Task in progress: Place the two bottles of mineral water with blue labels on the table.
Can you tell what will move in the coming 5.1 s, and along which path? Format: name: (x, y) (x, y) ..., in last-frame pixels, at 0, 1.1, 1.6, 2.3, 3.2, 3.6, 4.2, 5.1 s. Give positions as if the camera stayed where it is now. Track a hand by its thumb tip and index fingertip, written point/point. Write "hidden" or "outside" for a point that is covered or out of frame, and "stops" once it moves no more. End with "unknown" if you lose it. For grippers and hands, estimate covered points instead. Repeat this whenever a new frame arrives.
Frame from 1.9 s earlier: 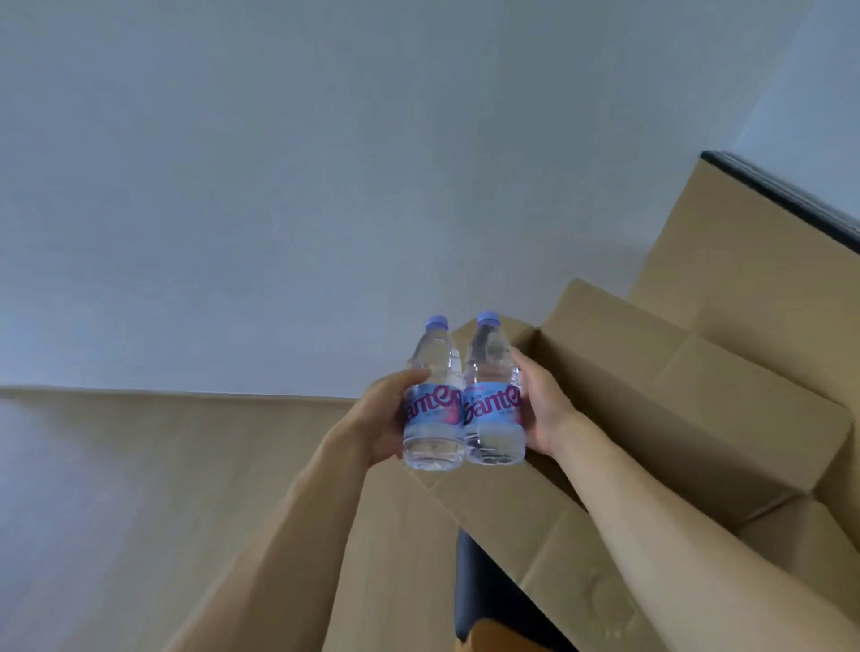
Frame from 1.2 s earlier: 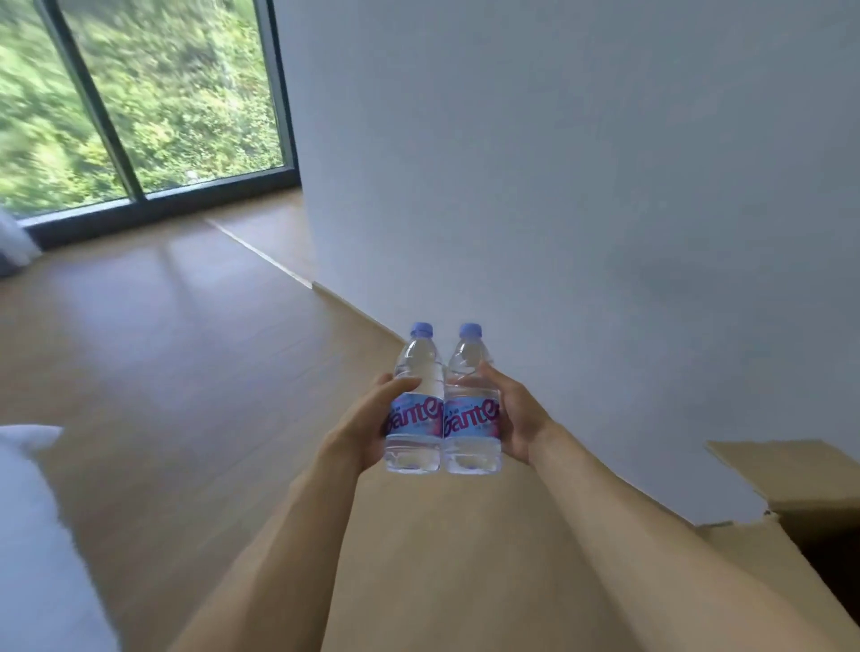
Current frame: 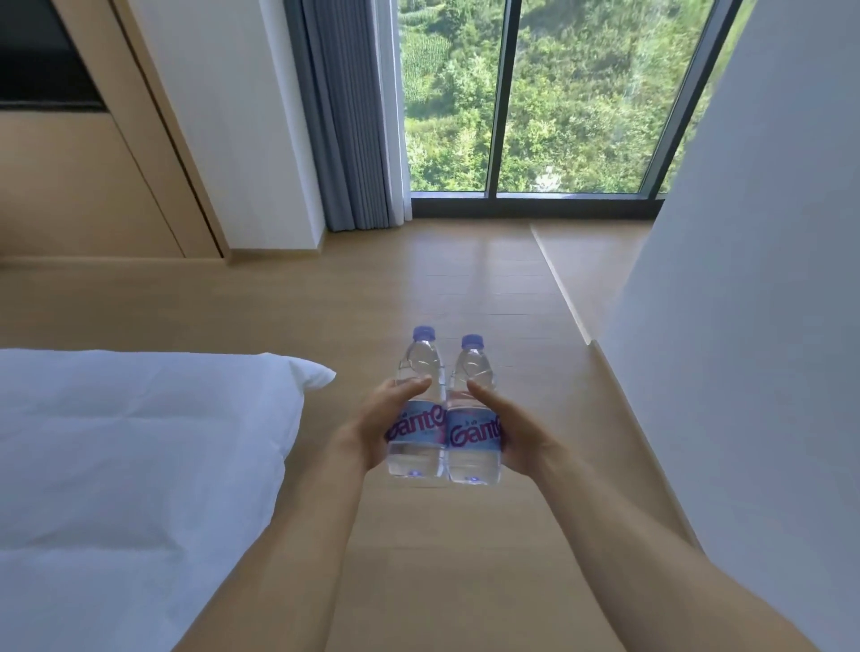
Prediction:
blue-label water bottle: (418, 407) (343, 245) (336, 203) (298, 176) (173, 171) (122, 162) (36, 168) outside
blue-label water bottle: (473, 414) (374, 244) (361, 205) (320, 175) (192, 167) (139, 160) (56, 163) outside
left hand: (432, 380)/(430, 379) (348, 226)/(354, 234) (340, 186)/(339, 196) (299, 161)/(300, 169) (171, 157)/(167, 165) (115, 150)/(115, 158) (27, 152)/(25, 165) outside
right hand: (458, 388)/(444, 397) (363, 226)/(359, 244) (352, 190)/(350, 209) (308, 164)/(312, 179) (179, 153)/(181, 170) (124, 145)/(125, 165) (36, 147)/(41, 168) outside

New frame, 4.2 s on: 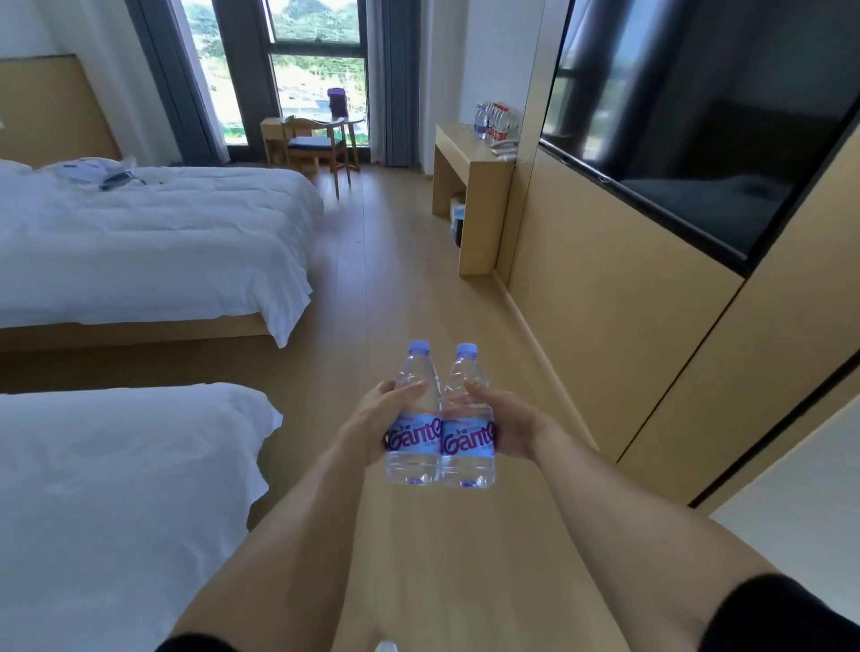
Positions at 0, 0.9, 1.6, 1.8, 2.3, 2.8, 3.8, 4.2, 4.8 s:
blue-label water bottle: (415, 417) (402, 262) (398, 211) (393, 196) (380, 177) (381, 161) (389, 138) (396, 134) (420, 124)
blue-label water bottle: (468, 419) (432, 261) (422, 211) (415, 198) (400, 178) (398, 163) (402, 137) (407, 133) (431, 127)
left hand: (430, 387)/(420, 391) (411, 243)/(401, 251) (405, 195)/(399, 202) (399, 182)/(395, 190) (386, 163)/(382, 172) (386, 149)/(381, 157) (394, 129)/(393, 135) (400, 126)/(399, 131) (424, 116)/(424, 121)
right hand: (458, 383)/(447, 399) (424, 241)/(422, 257) (417, 194)/(414, 208) (411, 181)/(409, 196) (396, 162)/(395, 177) (393, 147)/(391, 164) (401, 125)/(399, 138) (405, 122)/(404, 134) (429, 117)/(428, 126)

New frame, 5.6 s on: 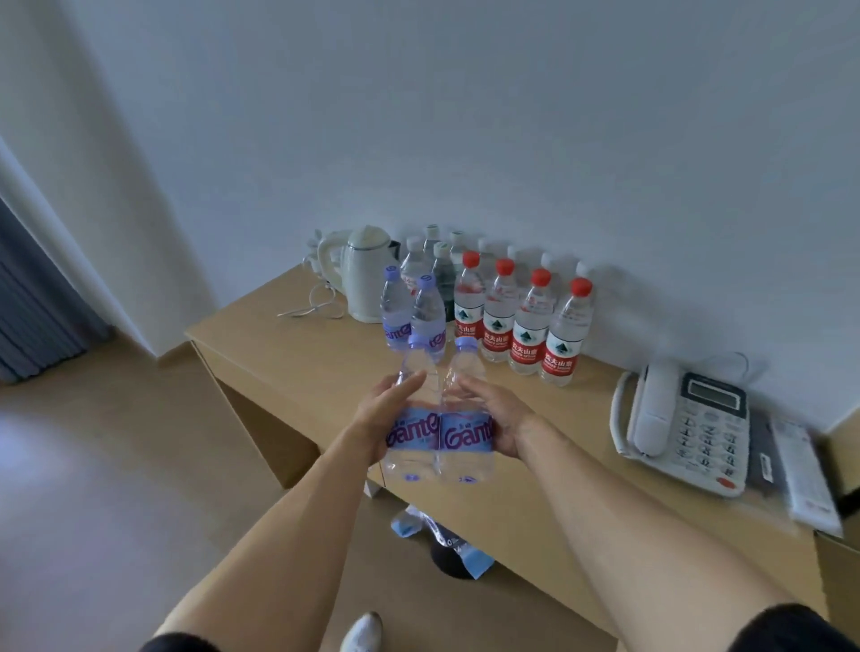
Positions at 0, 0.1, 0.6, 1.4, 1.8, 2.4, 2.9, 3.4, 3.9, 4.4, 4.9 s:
blue-label water bottle: (414, 414) (402, 391) (376, 334) (420, 327) (420, 334) (417, 326) (430, 307) stops
blue-label water bottle: (466, 414) (450, 393) (406, 345) (443, 325) (442, 331) (442, 330) (444, 329) (444, 327) (453, 301) stops
left hand: (427, 377)/(421, 380) (418, 361)/(416, 364) (411, 326)/(417, 329) (436, 356)/(445, 325) (435, 359)/(444, 329) (450, 328)/(451, 312) (456, 298)/(459, 293) (460, 295)/(465, 292) stops
right hand: (451, 377)/(444, 395) (443, 364)/(436, 381) (435, 341)/(429, 350) (462, 357)/(486, 338) (459, 368)/(485, 344) (471, 360)/(489, 337) (469, 360)/(488, 335) (470, 357)/(491, 336) (484, 327)/(504, 318) stops

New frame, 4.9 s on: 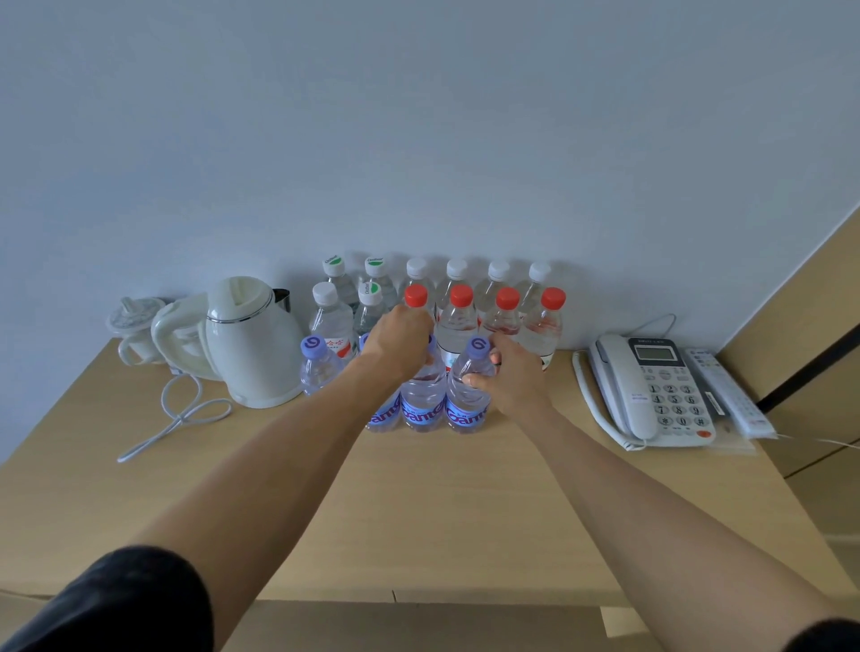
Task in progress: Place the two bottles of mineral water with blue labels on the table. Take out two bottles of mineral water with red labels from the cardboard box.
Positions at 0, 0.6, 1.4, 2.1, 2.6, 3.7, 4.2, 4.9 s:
blue-label water bottle: (470, 387) (473, 389) (477, 387) (488, 382) (488, 382) hidden hidden hidden
left hand: (422, 350)/(421, 335) (423, 347)/(422, 338) (423, 351)/(419, 342) (485, 276)/(469, 270) (719, 342)/(703, 307) unknown
right hand: (465, 376)/(486, 357) (466, 380)/(484, 356) (468, 380)/(482, 355) (531, 321)/(539, 322) (773, 376)/(800, 355) unknown

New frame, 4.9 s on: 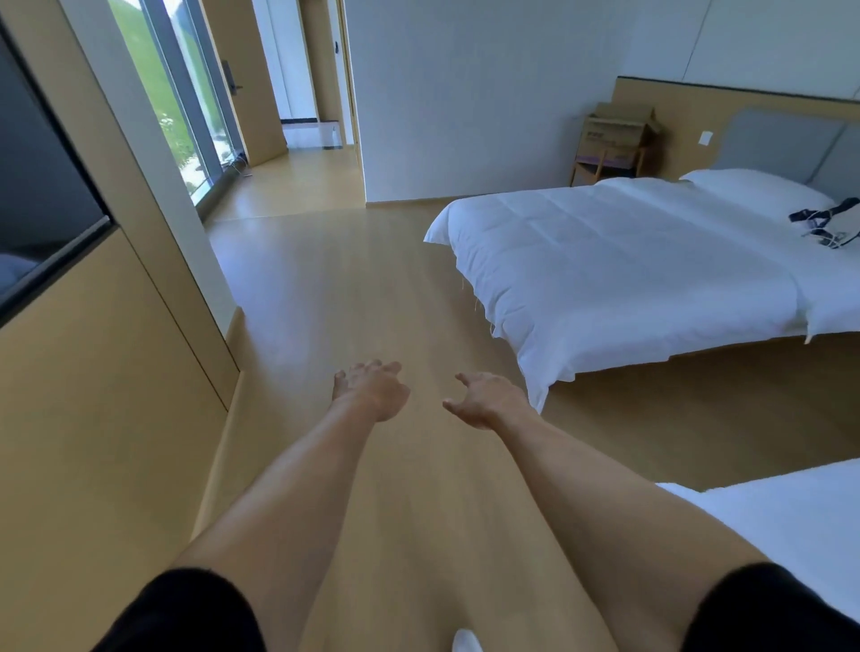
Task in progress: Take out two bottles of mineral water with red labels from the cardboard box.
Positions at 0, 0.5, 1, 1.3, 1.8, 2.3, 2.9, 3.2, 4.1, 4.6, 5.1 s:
left hand: (406, 384)/(396, 365) (418, 284)/(407, 276) (389, 233)/(385, 230) (384, 211)/(382, 208) (380, 182)/(378, 180) (386, 166)/(383, 165) (385, 144)/(385, 143) (389, 143)/(389, 142) (419, 128)/(420, 128) (449, 122)/(452, 122) (482, 124)/(487, 124)
right hand: (444, 398)/(459, 372) (450, 292)/(459, 279) (418, 237)/(428, 230) (404, 215)/(412, 210) (394, 188)/(402, 184) (399, 171)/(405, 169) (394, 146)/(401, 144) (395, 144)/(401, 143) (425, 131)/(432, 131) (458, 126)/(466, 126) (487, 126)/(495, 128)

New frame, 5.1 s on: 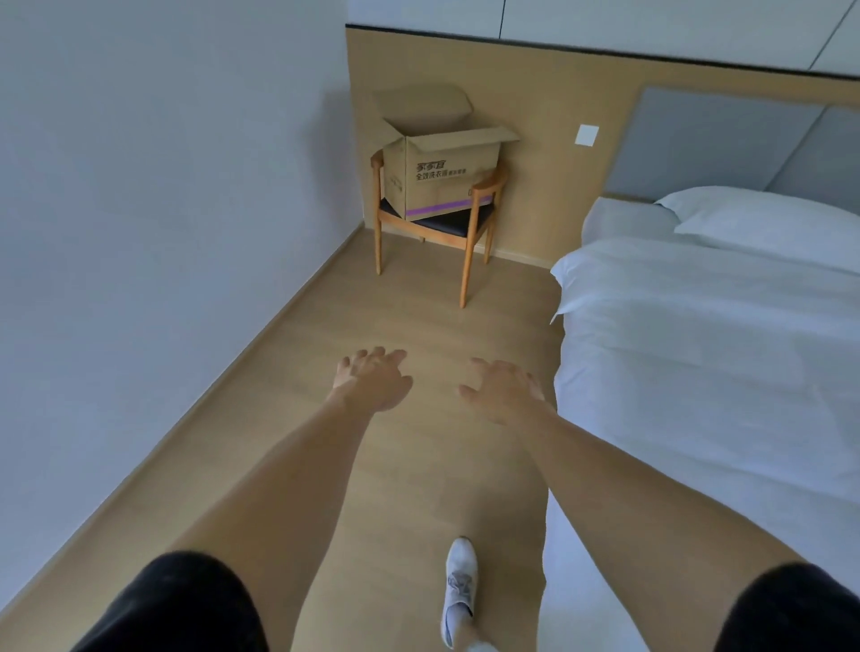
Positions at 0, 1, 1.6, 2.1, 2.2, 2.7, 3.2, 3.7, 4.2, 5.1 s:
left hand: (408, 373)/(402, 349) (515, 209)/(517, 207) (532, 158)/(533, 156) (519, 122)/(518, 122) (517, 117)/(514, 114) (482, 113)/(475, 109) (456, 112)/(449, 111) (426, 137)/(417, 140) (419, 168)/(414, 175) (412, 169)/(408, 173)
right hand: (461, 385)/(474, 362) (550, 213)/(554, 212) (549, 157)/(558, 156) (527, 127)/(530, 127) (526, 119)/(529, 119) (500, 113)/(500, 110) (476, 109)/(476, 107) (459, 136)/(457, 135) (461, 153)/(457, 151) (464, 159)/(459, 156)

